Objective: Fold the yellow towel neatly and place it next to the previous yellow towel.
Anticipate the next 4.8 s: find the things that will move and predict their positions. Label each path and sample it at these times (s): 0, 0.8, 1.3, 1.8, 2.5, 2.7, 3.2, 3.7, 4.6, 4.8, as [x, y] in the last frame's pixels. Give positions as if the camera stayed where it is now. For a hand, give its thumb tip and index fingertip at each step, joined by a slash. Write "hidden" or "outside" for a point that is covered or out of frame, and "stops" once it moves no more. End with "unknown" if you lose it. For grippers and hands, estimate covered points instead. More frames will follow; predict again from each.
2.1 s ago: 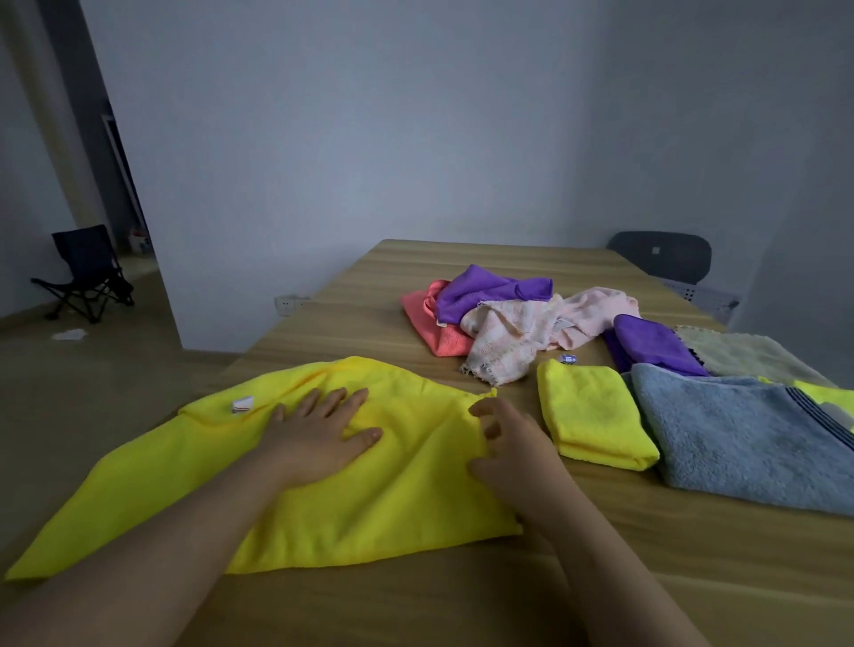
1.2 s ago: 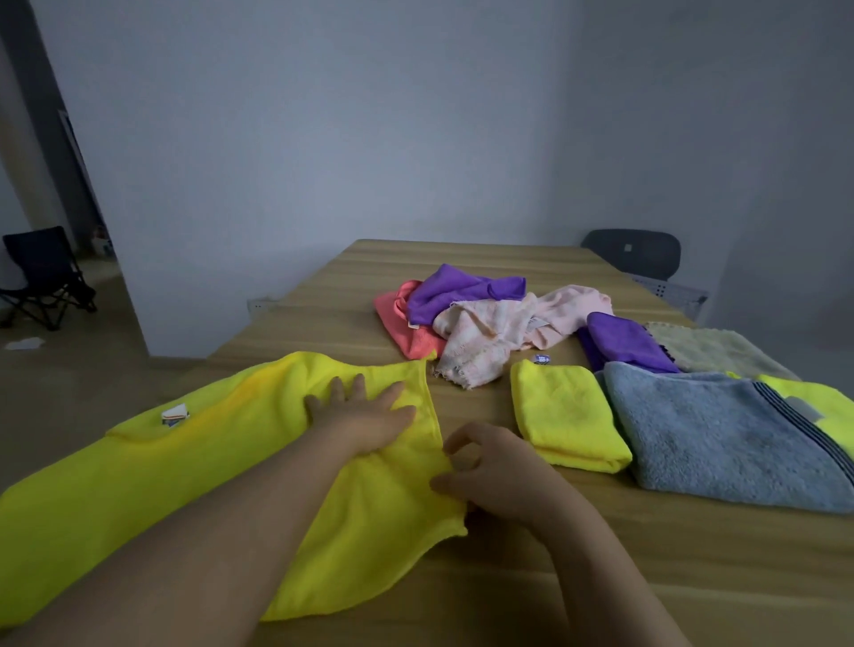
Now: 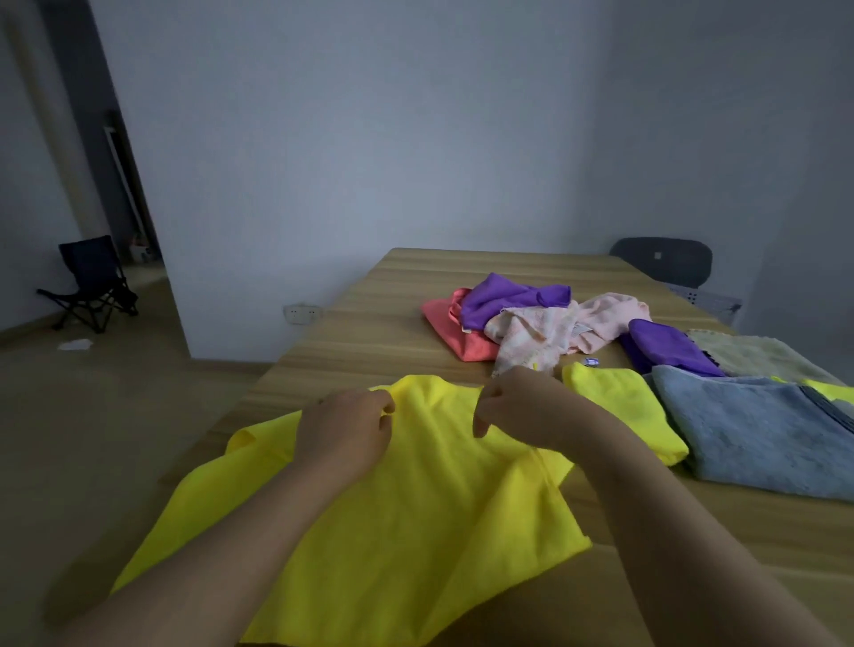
yellow towel: [380, 507] [387, 507] [387, 480] [394, 490] [407, 502] [396, 503] [390, 493] [418, 497] [556, 489] [568, 494]
left hand: [392, 406]/[397, 396] [343, 420]/[350, 396] [306, 340]/[318, 342] [374, 406]/[361, 380] [436, 449]/[429, 410] [460, 462]/[452, 423] [493, 398]/[500, 397] [556, 399]/[534, 412] [579, 331]/[585, 327] [600, 318]/[610, 323]
right hand: [479, 404]/[469, 424] [407, 418]/[409, 400] [408, 416]/[414, 396] [450, 403]/[448, 385] [558, 446]/[551, 425] [567, 451]/[575, 445] [566, 454]/[564, 454] [557, 465]/[576, 477] [745, 423]/[746, 429] [777, 424]/[780, 434]

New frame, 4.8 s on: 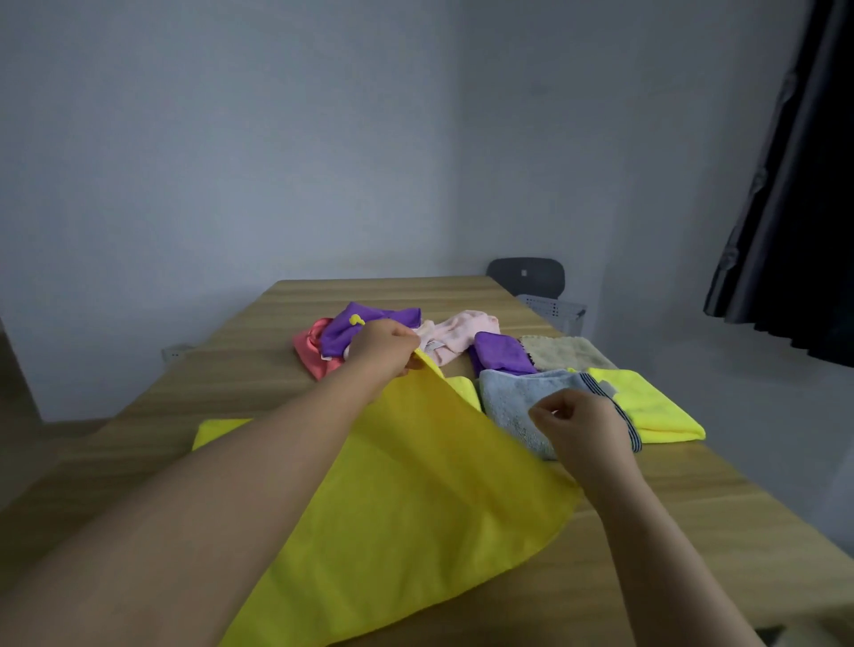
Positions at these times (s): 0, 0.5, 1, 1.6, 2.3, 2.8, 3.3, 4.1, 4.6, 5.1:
yellow towel: [394, 494] [359, 517] [369, 517] [417, 495] [331, 545] [333, 524] [310, 535] [303, 498] stops
left hand: [414, 337]/[419, 341] [384, 371]/[389, 370] [373, 380]/[380, 377] [404, 334]/[413, 334] [258, 420]/[260, 393] [241, 455]/[239, 427] [226, 431]/[242, 419] [250, 407]/[256, 391] [241, 407]/[251, 400] [245, 414]/[256, 407]
right hand: [532, 406]/[532, 414] [424, 508]/[457, 478] [509, 439]/[501, 437] [583, 394]/[571, 385] [307, 533]/[311, 531] [256, 572]/[266, 596] [291, 496]/[286, 502] [339, 391]/[343, 394] [329, 404]/[339, 396] [342, 414]/[336, 398]

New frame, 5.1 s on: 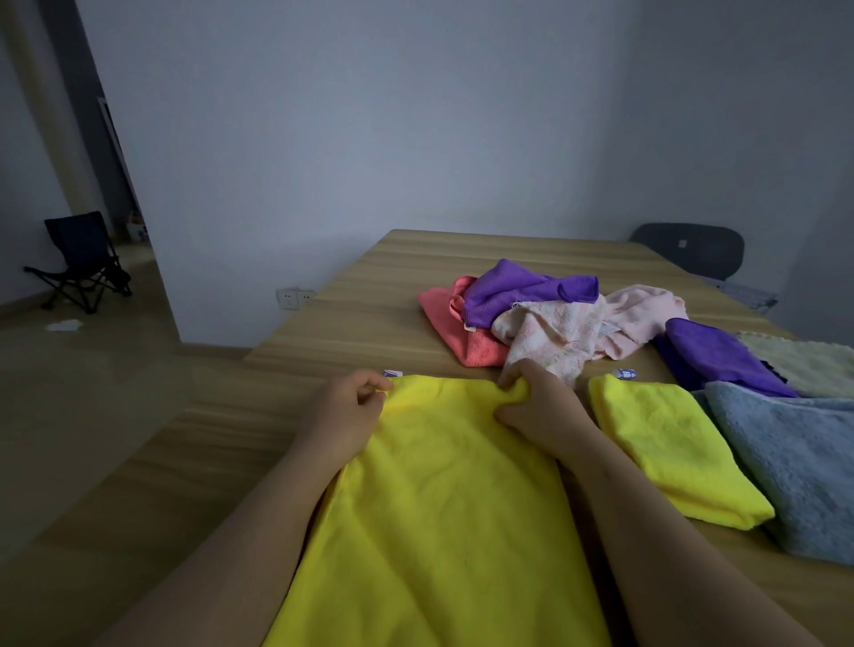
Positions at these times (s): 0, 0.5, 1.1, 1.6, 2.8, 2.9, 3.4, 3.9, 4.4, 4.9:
yellow towel: [447, 514] [449, 509] [449, 535] outside outside outside outside outside outside outside
left hand: [379, 389]/[391, 382] [369, 383]/[383, 378] [362, 430]/[374, 414] outside outside outside outside outside outside outside
right hand: [500, 410]/[497, 388] [500, 371]/[505, 384] [522, 448]/[525, 421] outside outside outside outside outside outside outside

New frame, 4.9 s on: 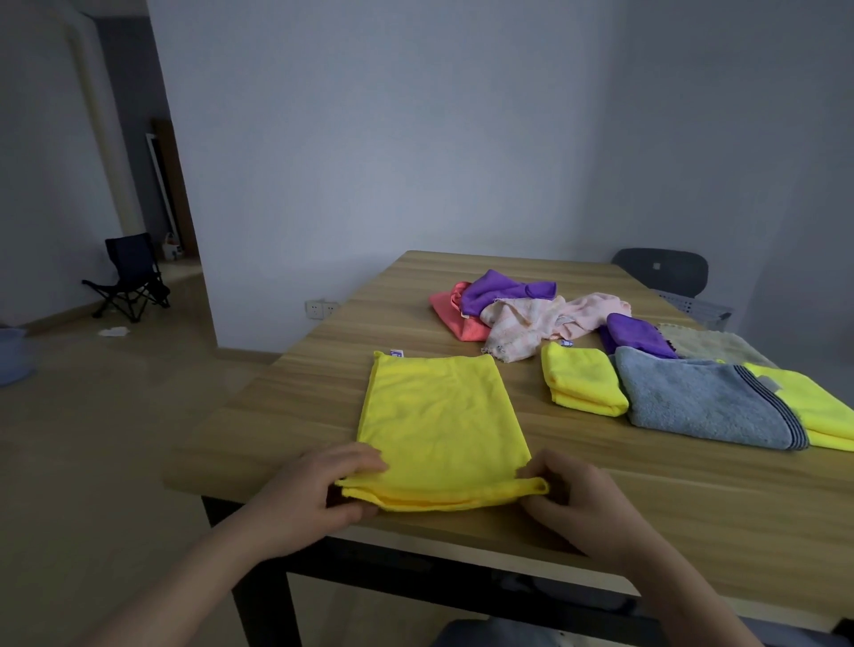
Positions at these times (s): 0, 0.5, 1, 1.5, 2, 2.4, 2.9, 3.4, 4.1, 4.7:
yellow towel: [440, 430] [441, 417] [437, 371] [434, 389] [439, 385] [437, 387] [440, 388] [438, 388] [453, 391] [485, 390]
left hand: [391, 521]/[404, 465] [393, 445]/[386, 456] [394, 342]/[390, 343] [389, 369]/[399, 336] [393, 356]/[400, 351] [391, 356]/[399, 350] [402, 326]/[412, 316] [435, 382]/[431, 363] [450, 374]/[446, 355] [467, 387]/[466, 366]
right hand: [517, 496]/[517, 490] [513, 453]/[509, 459] [492, 338]/[493, 356] [483, 360]/[492, 349] [496, 355]/[496, 339] [493, 355]/[495, 350] [497, 343]/[501, 333] [481, 390]/[503, 382] [489, 377]/[509, 377] [526, 364]/[529, 357]

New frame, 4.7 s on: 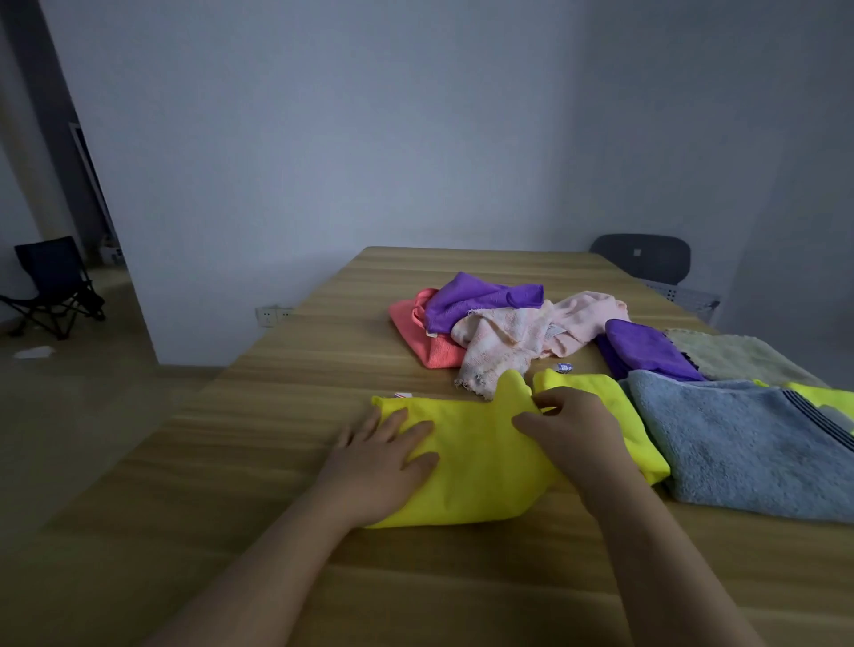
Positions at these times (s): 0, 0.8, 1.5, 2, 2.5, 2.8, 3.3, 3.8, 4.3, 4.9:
yellow towel: [460, 456] [411, 455] [417, 456] [439, 436] [454, 442] [469, 423] [477, 391] [491, 418] [572, 457] [627, 438]
yellow towel: [607, 414] [607, 414] [607, 414] [594, 428] [581, 431] [578, 404] [579, 358] [574, 351] stops
left hand: [435, 449]/[434, 412] [418, 418]/[375, 369] [462, 465]/[447, 413] [483, 444]/[467, 400] [491, 434]/[487, 408] [502, 413]/[497, 390] [506, 383]/[502, 365] [527, 420]/[519, 396] [605, 460]/[593, 428] [646, 427]/[610, 399]
right hand: [517, 414]/[520, 399] [405, 421]/[425, 419] [514, 409]/[492, 405] [530, 423]/[532, 407] [546, 422]/[534, 399] [551, 396]/[545, 372] [554, 348]/[549, 341] [550, 398]/[538, 387] [670, 430]/[666, 411] [671, 451]/[657, 461]

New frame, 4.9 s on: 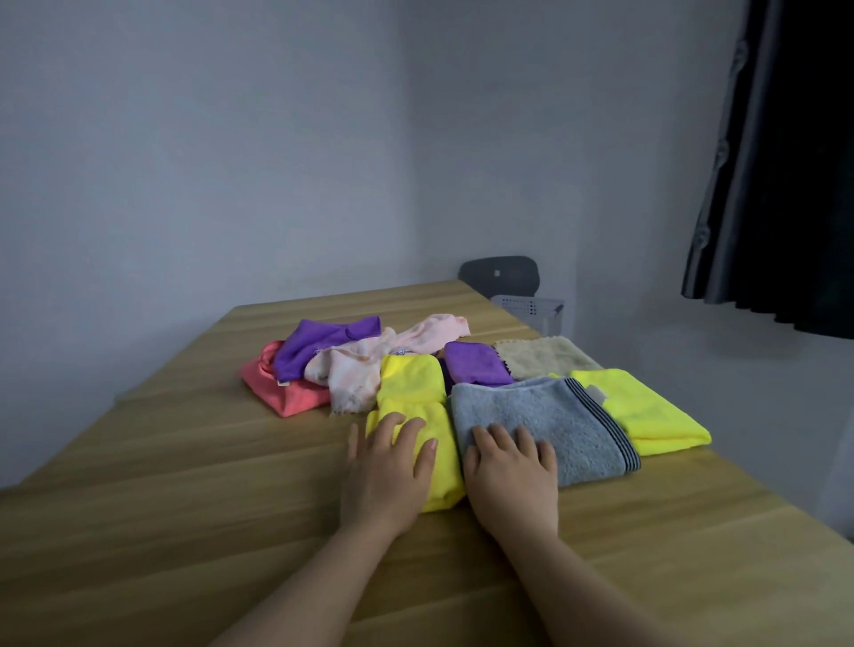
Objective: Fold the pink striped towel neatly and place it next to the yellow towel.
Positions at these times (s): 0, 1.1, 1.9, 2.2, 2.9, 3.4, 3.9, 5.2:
pink striped towel: [376, 358] [372, 353] [280, 378] [256, 378] [312, 398] [302, 421] [298, 366] [303, 395]
purple towel: [318, 341] [318, 341] [198, 368] [176, 365] [222, 396] [240, 393] [161, 404] [187, 400]
coral red towel: [274, 384] [274, 384] [153, 416] [115, 404] [128, 431] [151, 423] [120, 432] [257, 379]
left hand: [436, 441]/[427, 420] [371, 386]/[369, 362] [244, 434]/[262, 408] [208, 395]/[202, 364] [253, 446]/[237, 412] [258, 443]/[242, 387] [233, 334]/[249, 354] [229, 428]/[224, 413]
right hand: [472, 455]/[474, 465] [402, 414]/[404, 394] [288, 439]/[286, 412] [285, 459]/[299, 403] [313, 429]/[321, 422] [292, 426]/[280, 437] [309, 420]/[316, 395] [275, 444]/[298, 407]

